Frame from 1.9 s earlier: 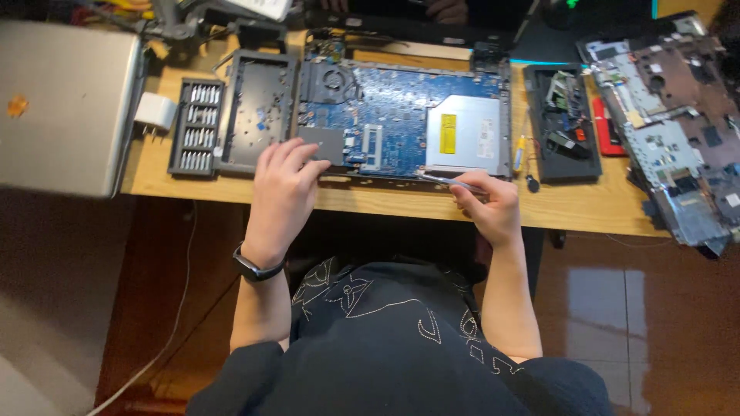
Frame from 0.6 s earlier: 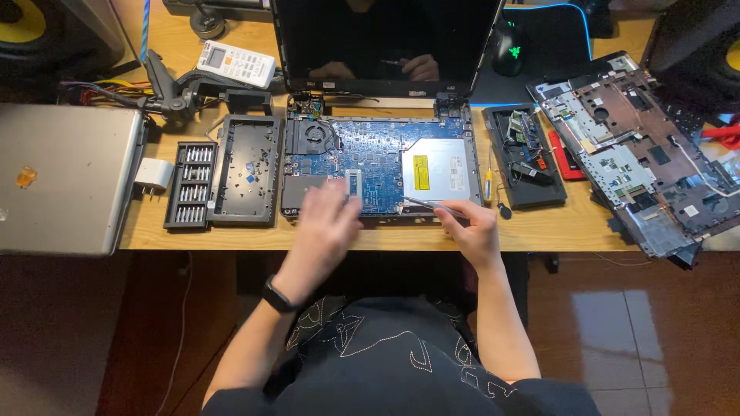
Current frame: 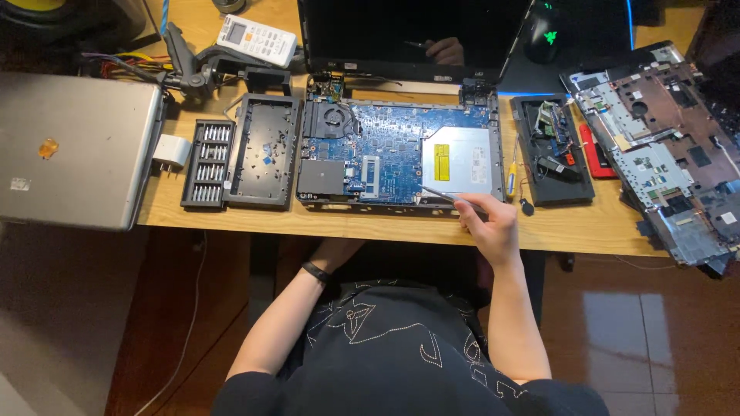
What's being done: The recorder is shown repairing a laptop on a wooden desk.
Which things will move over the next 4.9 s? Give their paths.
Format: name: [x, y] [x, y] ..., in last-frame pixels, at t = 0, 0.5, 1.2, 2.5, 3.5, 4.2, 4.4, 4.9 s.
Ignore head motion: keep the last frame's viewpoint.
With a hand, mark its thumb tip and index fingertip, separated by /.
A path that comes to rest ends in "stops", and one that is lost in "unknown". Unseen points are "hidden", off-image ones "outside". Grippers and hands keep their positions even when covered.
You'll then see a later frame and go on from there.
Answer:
silver precision screwdriver: [452, 199] [449, 206] [417, 256] [498, 297] [505, 320] [549, 294] hidden hidden
left hand: [357, 218]/[371, 214] [367, 236]/[367, 220] [323, 232]/[320, 219] [283, 275]/[262, 247] [289, 252]/[283, 236] [270, 212]/[266, 198] [264, 188]/[262, 174] [272, 162]/[274, 147]
right hand: [458, 204]/[460, 199] [453, 211]/[456, 202] [433, 258]/[423, 254] [505, 284]/[510, 266] [514, 311]/[521, 308] [557, 259]/[552, 249] [562, 276]/[556, 264] [559, 312]/[556, 294]

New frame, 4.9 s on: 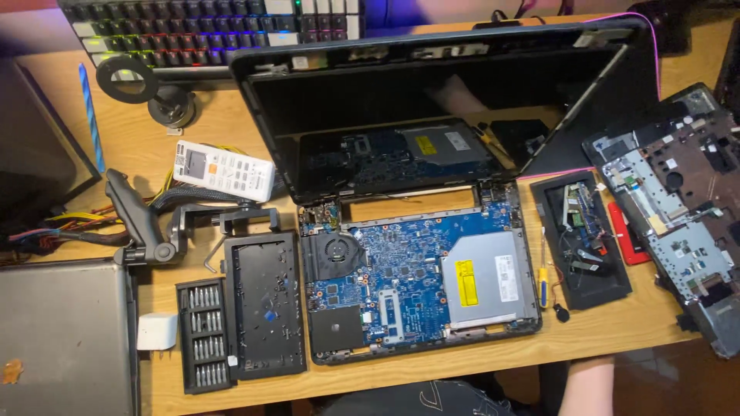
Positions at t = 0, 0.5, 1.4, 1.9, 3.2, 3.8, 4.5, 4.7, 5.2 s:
silver precision screwdriver: hidden hidden hidden hidden [509, 330] [526, 331] [528, 306] [471, 305] [475, 277]
left hand: [273, 255]/[268, 235] [279, 301]/[268, 279] [233, 329]/[243, 304] [283, 342]/[276, 332] [492, 354]/[497, 347] [496, 360]/[488, 351] [427, 358]/[432, 352] [429, 352]/[431, 348] [424, 361]/[426, 353]
right hand: [599, 356]/[590, 331] [622, 300]/[604, 273] [611, 261]/[594, 250] [616, 285]/[610, 290] [520, 322]/[508, 310] [531, 322]/[529, 311] [510, 314]/[503, 307] [455, 317]/[451, 308] [457, 287]/[449, 279]

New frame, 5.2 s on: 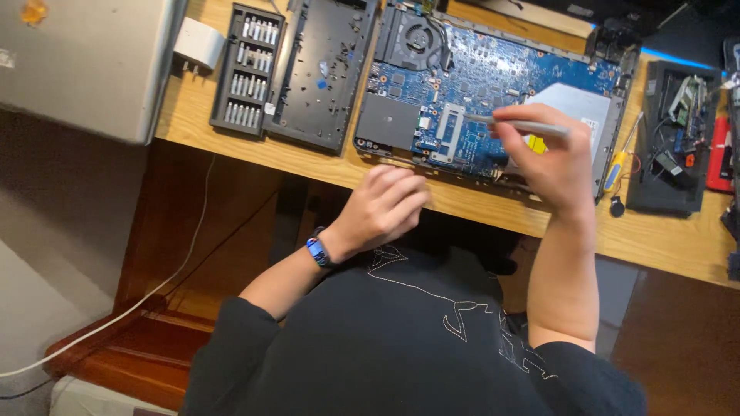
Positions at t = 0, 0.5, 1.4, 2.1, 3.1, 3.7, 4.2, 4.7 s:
silver precision screwdriver: [520, 125] [488, 172] [483, 174] [484, 176] [477, 182] [477, 173] [516, 209] [514, 189]
left hand: [417, 204]/[425, 192] [412, 167]/[422, 141] [414, 169]/[423, 132] [412, 169]/[420, 137] [416, 169]/[428, 140] [431, 104]/[426, 91] [464, 198]/[464, 187] [478, 181]/[476, 171]
right hand: [494, 132]/[491, 119] [477, 174]/[471, 158] [471, 174]/[466, 157] [473, 174]/[470, 159] [463, 176]/[465, 165] [463, 171]/[463, 160] [506, 211]/[502, 201] [517, 194]/[520, 183]

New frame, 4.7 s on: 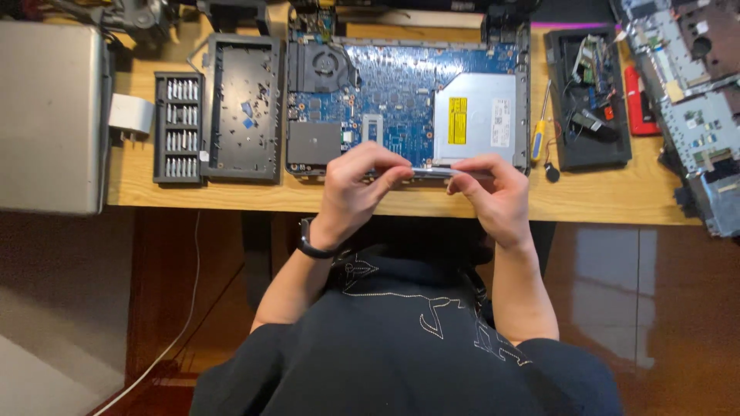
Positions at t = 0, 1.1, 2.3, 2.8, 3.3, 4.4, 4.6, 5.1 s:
black laptop palmrest cover with copper and silver underside: [691, 104] hidden outside outside outside [480, 156] [472, 181] [478, 201]
left hand: [409, 172]/[404, 163] [420, 177]/[419, 154] [417, 170]/[422, 131] [415, 168]/[422, 129] [416, 165]/[422, 125] [341, 147]/[356, 148] [362, 157]/[372, 143] [381, 162]/[389, 141]
right hand: [457, 177]/[459, 167] [451, 168]/[460, 152] [653, 142]/[671, 116] outside outside [642, 206]/[623, 185] [640, 204]/[614, 176] [629, 168]/[613, 156]

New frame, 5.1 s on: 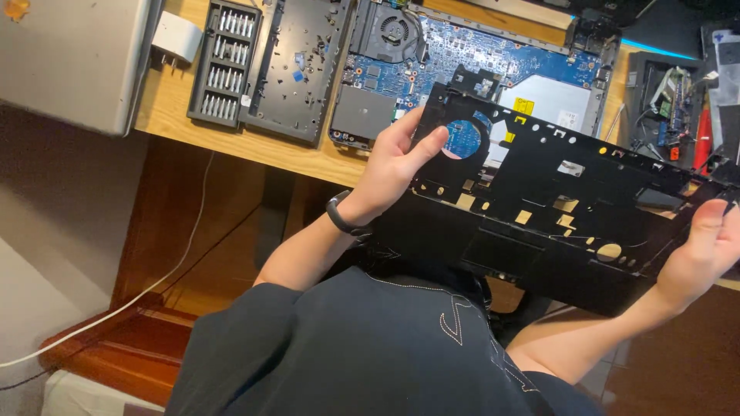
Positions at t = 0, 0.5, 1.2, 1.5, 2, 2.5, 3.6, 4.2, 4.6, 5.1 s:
black laptop palmrest cover with copper and silver underside: [543, 202] [540, 196] [524, 183] [470, 141] [477, 96] [487, 67] [503, 48] [518, 49] [518, 49] [525, 61]
left hand: [442, 135]/[455, 112] [434, 126]/[442, 98] [419, 109]/[421, 79] [365, 67]/[355, 28] [368, 2]/outside outside [426, 32]/outside outside outside [458, 138]/[483, 125]
right hand: [718, 202]/[699, 184] [727, 209]/[700, 210] [717, 176]/[694, 170] [626, 144]/[652, 117] [610, 81]/[643, 57] [606, 72]/[651, 42] [605, 73]/[648, 40] [652, 71]/[673, 40] [657, 74]/[670, 45] [512, 163]/[521, 143]

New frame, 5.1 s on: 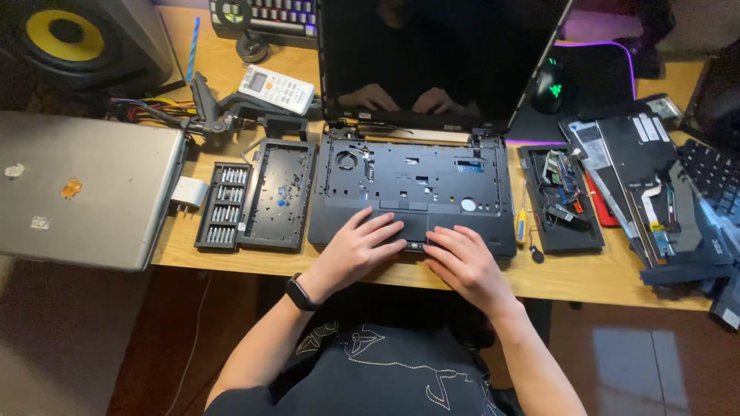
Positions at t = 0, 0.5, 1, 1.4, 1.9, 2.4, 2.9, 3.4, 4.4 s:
left hand: [388, 253]/[402, 240] [386, 254]/[392, 232] [377, 255]/[391, 226] [349, 257]/[365, 229] [326, 265]/[339, 247] [332, 251]/[328, 224] [345, 199]/[332, 175] [345, 166]/[343, 151] [407, 195]/[405, 150]
right hand: [431, 261]/[429, 245] [433, 258]/[431, 241] [452, 262]/[437, 239] [476, 267]/[466, 244] [499, 275]/[493, 256] [493, 262]/[496, 245] [481, 222]/[488, 202] [483, 206]/[489, 191] [468, 162]/[466, 149]

